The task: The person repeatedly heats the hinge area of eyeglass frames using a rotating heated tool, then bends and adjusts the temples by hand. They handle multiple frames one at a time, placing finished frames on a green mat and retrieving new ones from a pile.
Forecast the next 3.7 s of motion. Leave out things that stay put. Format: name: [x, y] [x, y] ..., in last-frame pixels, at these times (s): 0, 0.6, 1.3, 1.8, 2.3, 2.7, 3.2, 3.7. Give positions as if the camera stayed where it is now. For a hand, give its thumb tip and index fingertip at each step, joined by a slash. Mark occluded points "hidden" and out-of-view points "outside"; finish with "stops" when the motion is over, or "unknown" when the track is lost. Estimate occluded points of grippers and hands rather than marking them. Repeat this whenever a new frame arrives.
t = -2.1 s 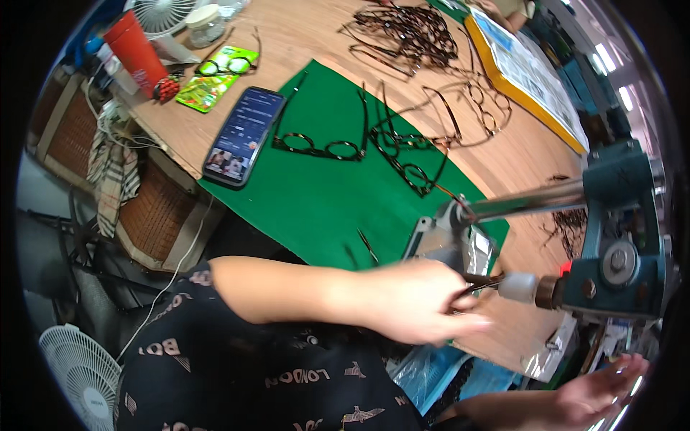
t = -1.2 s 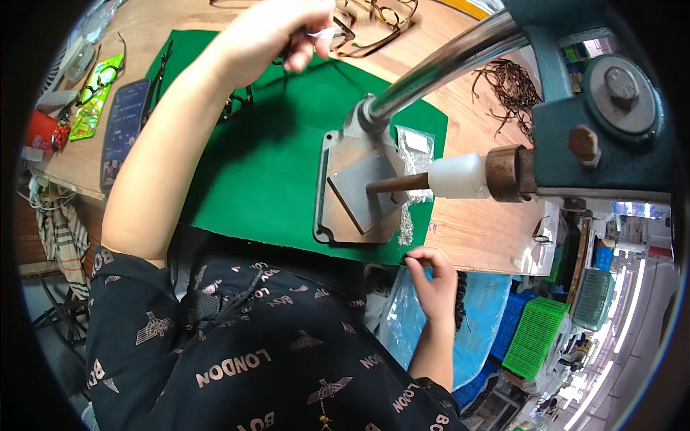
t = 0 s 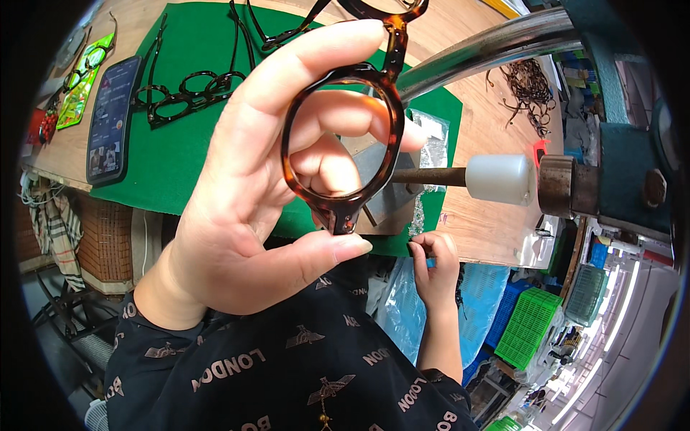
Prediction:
tortoiseshell round eyeglass frame: [392, 59] [403, 73] [404, 82] [408, 86] [407, 95] [433, 159] [434, 160] [424, 155]
left hand: [374, 264]/[306, 32] [381, 246]/[344, 45] [377, 248]/[349, 53] [383, 251]/[358, 56] [375, 255]/[373, 77] [390, 270]/[423, 156] [391, 265]/[436, 161] [397, 275]/[424, 150]
right hand: [415, 245]/[419, 242] [413, 244]/[419, 242] [417, 243]/[420, 243] [414, 245]/[418, 242] [420, 248]/[425, 247] [405, 266]/[415, 264] [403, 254]/[412, 256] [407, 252]/[419, 251]

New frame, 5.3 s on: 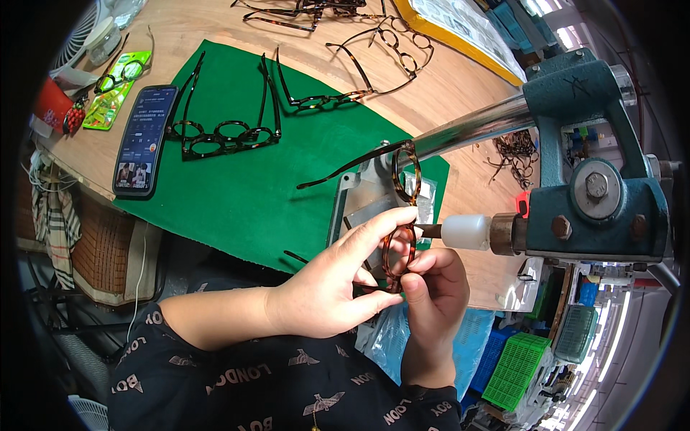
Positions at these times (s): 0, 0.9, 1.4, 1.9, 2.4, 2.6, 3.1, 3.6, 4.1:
tortoiseshell round eyeglass frame: [411, 212] [431, 189] [465, 162] [457, 152] [386, 198] [325, 301] [339, 318] [349, 346] [351, 345]
left hand: [389, 297]/[409, 208] [417, 300]/[431, 189] [471, 263]/[465, 158] [457, 269]/[451, 145] [395, 285]/[401, 206] [380, 346]/[364, 349] [379, 334]/[389, 316] [377, 355]/[375, 350] [376, 350]/[375, 347]
right hand: [401, 278]/[413, 264] [461, 295]/[460, 282] unknown

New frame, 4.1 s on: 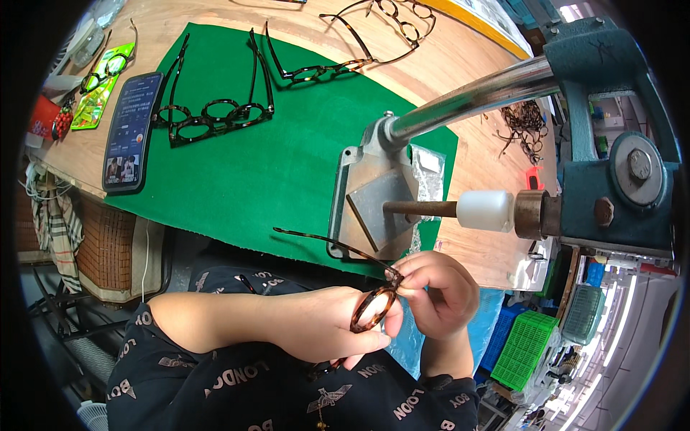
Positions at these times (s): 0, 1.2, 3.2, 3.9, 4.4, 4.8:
tortoiseshell round eyeglass frame: [358, 334] [425, 302] [394, 213] [230, 138] stops
tortoiseshell round eyeglass frame: [326, 71] [326, 71] [326, 71] [369, 50] [338, 17] [263, 29]
left hand: [385, 342]/[383, 336] [475, 300]/[459, 310] [436, 239]/[387, 260] [368, 56]/[371, 48] outside [233, 11]/[278, 12]
right hand: [397, 284]/[406, 283] [472, 278]/[475, 269] [647, 333]/[659, 309] [514, 284]/[536, 263] [411, 270]/[415, 266] [409, 264]/[414, 264]

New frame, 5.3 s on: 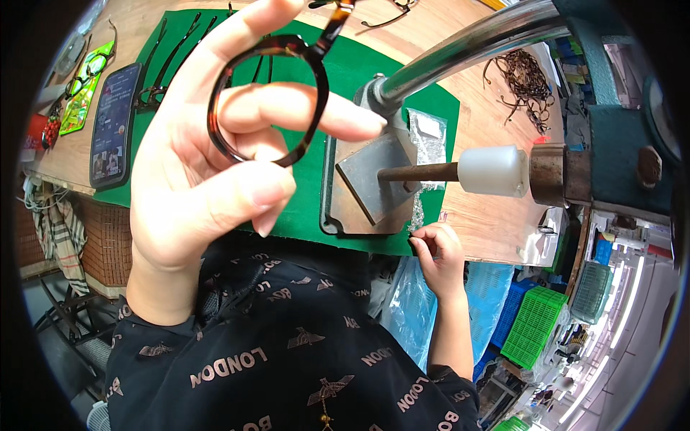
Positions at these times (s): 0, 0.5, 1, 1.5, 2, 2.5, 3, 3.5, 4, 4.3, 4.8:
tortoiseshell round eyeglass frame: [326, 43] [359, 74] [388, 96] [424, 163] [417, 158] [445, 129] [491, 72] [471, 62] [381, 130] [337, 261] [323, 300]
left hand: [282, 181]/[271, 27] [327, 207]/[303, 53] [365, 254]/[349, 75] [390, 280]/[418, 155] [393, 272]/[415, 151] [424, 272]/[442, 125] [504, 219]/[489, 74] [470, 238]/[457, 48] [363, 240]/[364, 100] [375, 341]/[364, 305] [378, 329]/[395, 306]
right hand: [414, 239]/[419, 236] [413, 238]/[419, 235] [413, 237]/[417, 233] [403, 264]/[415, 264] [399, 258]/[406, 255] [438, 255]/[451, 246] unknown

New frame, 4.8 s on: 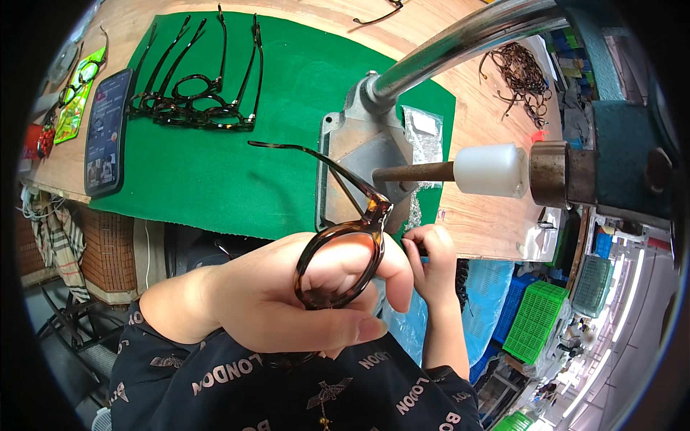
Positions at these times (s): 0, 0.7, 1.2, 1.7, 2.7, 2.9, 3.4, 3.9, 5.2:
tortoiseshell round eyeglass frame: [318, 309] [325, 308] [347, 304] [360, 316] [359, 321] [359, 320] [373, 308] [458, 248] [433, 211]
left hand: [375, 338]/[392, 313] [372, 331]/[383, 314] [386, 322]/[393, 312] [391, 328]/[395, 326] [394, 339]/[403, 334] [392, 341]/[399, 335] [426, 322]/[430, 320] [523, 237]/[504, 279] [493, 222]/[448, 265]
right hand: [408, 242]/[413, 239] [409, 244]/[415, 240] [413, 244]/[417, 240] [400, 260]/[409, 260] [404, 258]/[414, 254] [404, 266]/[415, 259] [454, 255]/[455, 246] [497, 254]/[499, 251] unknown

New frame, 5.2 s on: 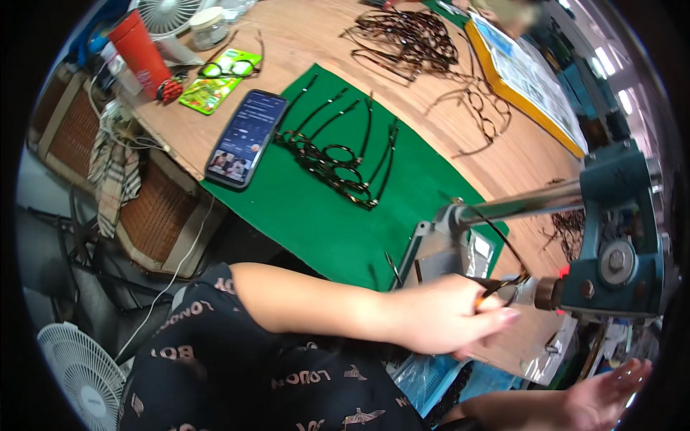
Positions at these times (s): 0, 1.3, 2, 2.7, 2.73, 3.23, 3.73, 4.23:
tortoiseshell round eyeglass frame: [480, 307] [370, 153] [374, 162] [378, 173] stops
tortoiseshell round eyeglass frame: [482, 114] [482, 114] [472, 149] [494, 152] [497, 159] [487, 218] [488, 211] [490, 263]
left hand: [514, 316]/[480, 340] [376, 187]/[388, 150] [444, 163]/[444, 160] [509, 162]/[523, 124] [504, 175]/[520, 128] [459, 289]/[451, 180] [459, 296]/[441, 177] [436, 338]/[479, 256]

